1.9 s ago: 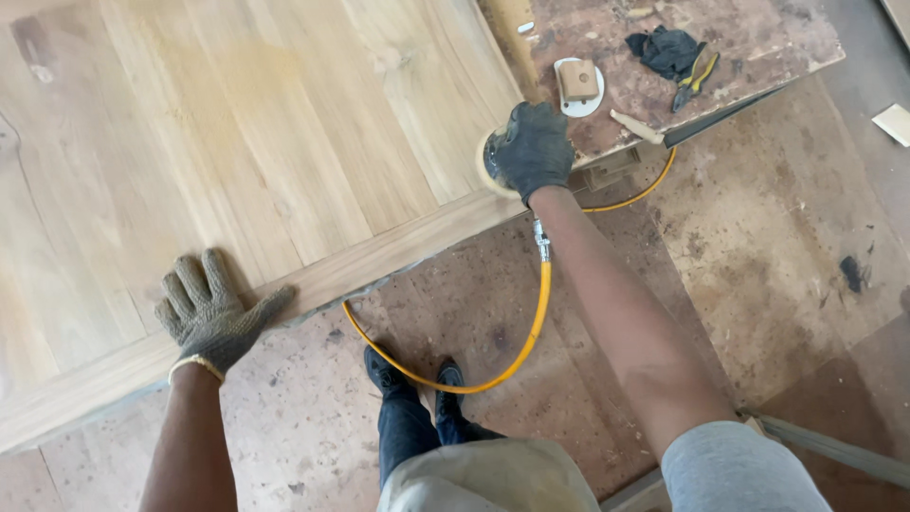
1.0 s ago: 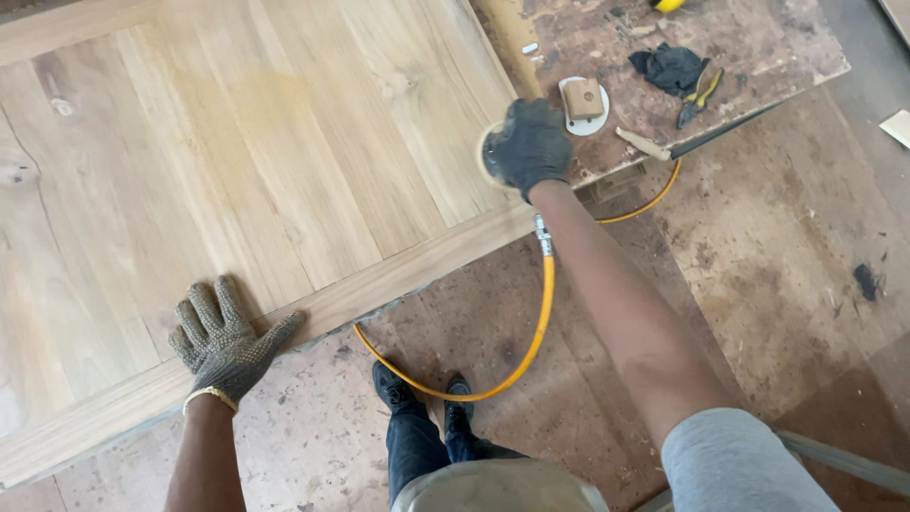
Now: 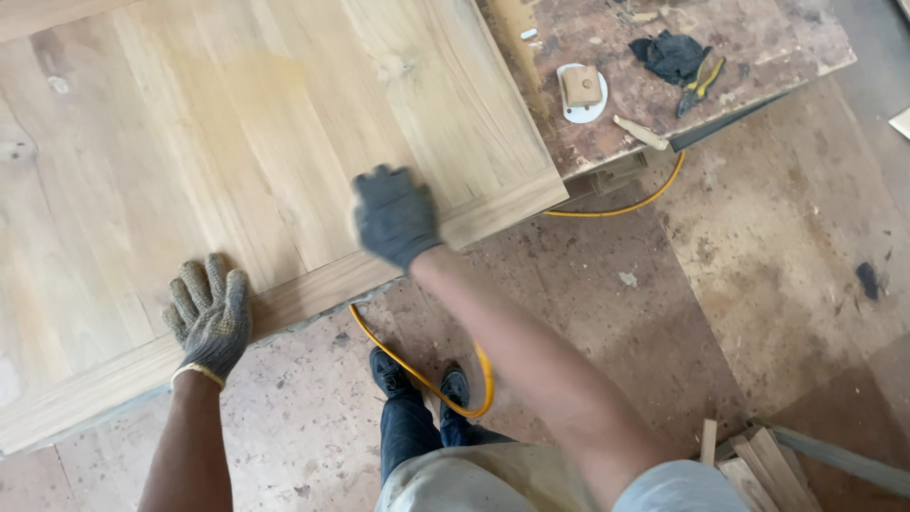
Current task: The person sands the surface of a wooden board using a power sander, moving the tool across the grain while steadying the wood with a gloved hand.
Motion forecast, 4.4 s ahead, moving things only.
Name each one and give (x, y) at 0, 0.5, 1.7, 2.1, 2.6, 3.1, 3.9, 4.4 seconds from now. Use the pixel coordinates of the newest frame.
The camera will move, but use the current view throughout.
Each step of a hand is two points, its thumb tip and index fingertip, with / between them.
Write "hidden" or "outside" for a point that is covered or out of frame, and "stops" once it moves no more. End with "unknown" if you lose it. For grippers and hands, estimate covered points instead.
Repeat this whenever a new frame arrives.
pneumatic orbital sander with orange hose: (390, 222) (530, 166) (229, 316) (341, 260) (243, 304) (283, 239) (232, 106) (223, 132)
left hand: (241, 276)/(214, 256) (260, 276)/(216, 258) (119, 337)/(78, 301) (106, 337)/(75, 303) (114, 343)/(71, 303) (177, 331)/(92, 292) (256, 283)/(164, 260) (251, 279)/(159, 258)
right hand: (362, 208)/(362, 179) (506, 135)/(534, 136) (193, 308)/(219, 292) (308, 235)/(341, 231) (211, 294)/(237, 280) (251, 230)/(275, 219) (198, 99)/(214, 78) (189, 126)/(201, 105)

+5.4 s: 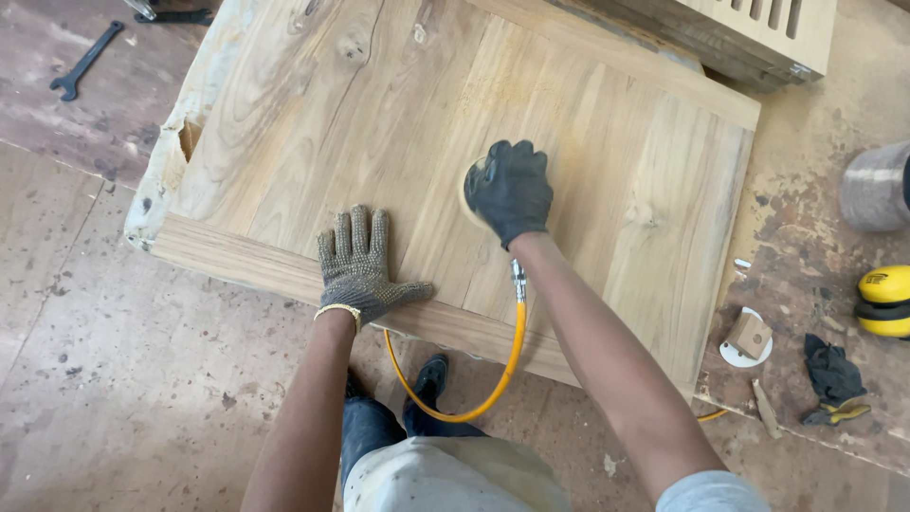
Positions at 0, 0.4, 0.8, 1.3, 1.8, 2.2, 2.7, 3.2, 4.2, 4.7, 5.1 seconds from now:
pneumatic orbital sander with orange hose: (496, 193) (484, 213) (495, 178) (495, 243) (467, 285) (506, 217) (490, 225) (491, 229) (471, 157) (508, 41) (505, 11)
left hand: (433, 291)/(380, 213) (434, 289)/(380, 213) (432, 292)/(379, 215) (408, 294)/(368, 218) (351, 299)/(303, 212) (352, 305)/(304, 209) (349, 306)/(302, 210) (351, 307)/(303, 210) (364, 295)/(309, 201) (424, 225)/(351, 145) (423, 227)/(351, 147)
right hand: (473, 174)/(497, 168) (463, 196)/(484, 192) (477, 156)/(499, 151) (470, 221)/(496, 220) (442, 262)/(474, 266) (493, 189)/(521, 194) (483, 197)/(504, 202) (482, 200)/(504, 204) (453, 134)/(476, 134) (498, 7)/(513, 2) outside

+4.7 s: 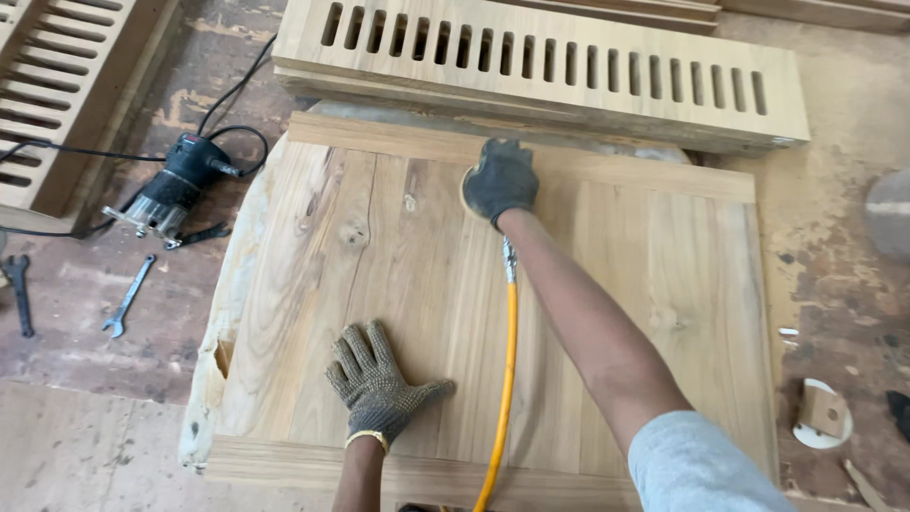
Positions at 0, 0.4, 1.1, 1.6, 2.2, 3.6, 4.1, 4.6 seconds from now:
pneumatic orbital sander with orange hose: (492, 189) (483, 168) (603, 184) (682, 205) (540, 177) (532, 216) (518, 198) (492, 295)
left hand: (453, 385)/(369, 323) (452, 384)/(370, 323) (448, 375)/(366, 321) (449, 375)/(367, 321) (450, 376)/(366, 323) (451, 378)/(370, 324) (454, 378)/(373, 325) (442, 433)/(378, 362)
right hand: (476, 167)/(489, 155) (472, 145)/(475, 139) (599, 153)/(611, 146) (671, 177)/(699, 174) (529, 152)/(535, 143) (513, 188)/(527, 183) (497, 179)/(514, 164) (468, 281)/(482, 272)

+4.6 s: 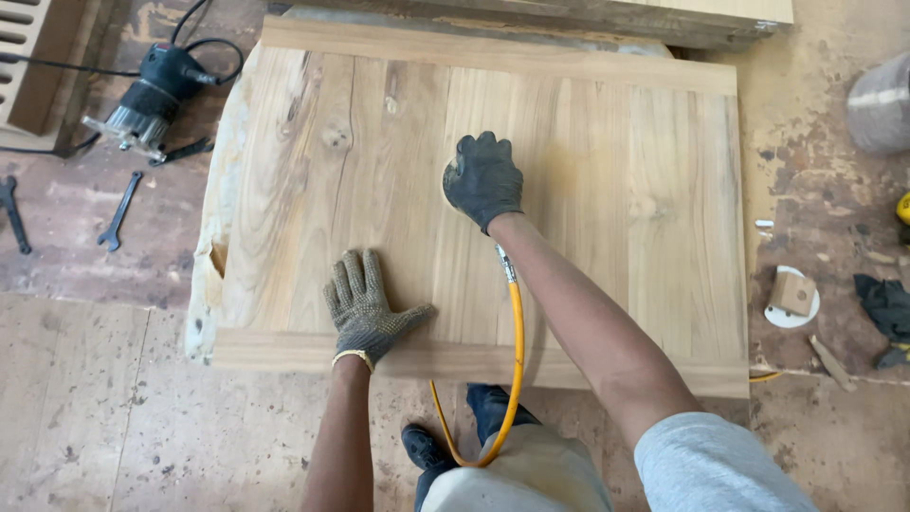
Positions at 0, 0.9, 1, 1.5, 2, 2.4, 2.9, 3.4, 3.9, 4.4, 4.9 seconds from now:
pneumatic orbital sander with orange hose: (476, 185) (456, 236) (463, 212) (488, 124) (497, 65) (472, 100) (449, 210) (440, 280) (549, 340) (535, 335) (469, 332)
left hand: (432, 314)/(369, 253) (416, 359)/(362, 285) (420, 345)/(362, 273) (434, 289)/(363, 229) (436, 275)/(360, 222) (431, 279)/(362, 224) (394, 321)/(339, 273) (327, 335)/(304, 305) (334, 335)/(310, 304) stops
right hand: (452, 171)/(465, 162) (433, 219)/(450, 213) (440, 197)/(457, 188) (471, 102)/(480, 92) (487, 37)/(495, 28) (456, 85)/(464, 76) (428, 195)/(440, 186) (419, 262)/(434, 236) (522, 312)/(551, 312) (516, 309)/(545, 300) (454, 309)/(469, 303)

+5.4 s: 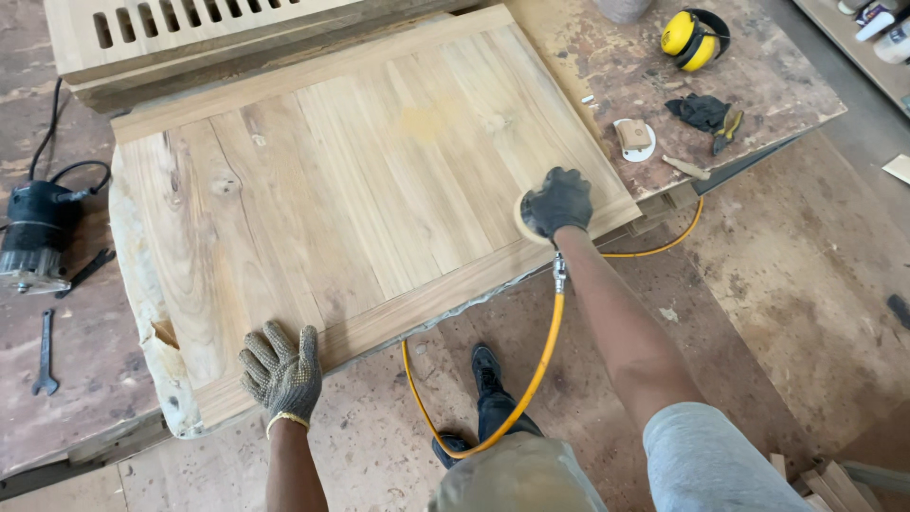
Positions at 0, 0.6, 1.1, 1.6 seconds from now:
pneumatic orbital sander with orange hose: (546, 213) (447, 222) (417, 105) (360, 76)
left hand: (313, 330)/(269, 326) (344, 319)/(270, 321) (403, 257)/(324, 253) (402, 260)/(321, 256)
right hand: (526, 189)/(550, 181) (428, 206)/(435, 198) (399, 87)/(407, 80) (348, 57)/(344, 47)

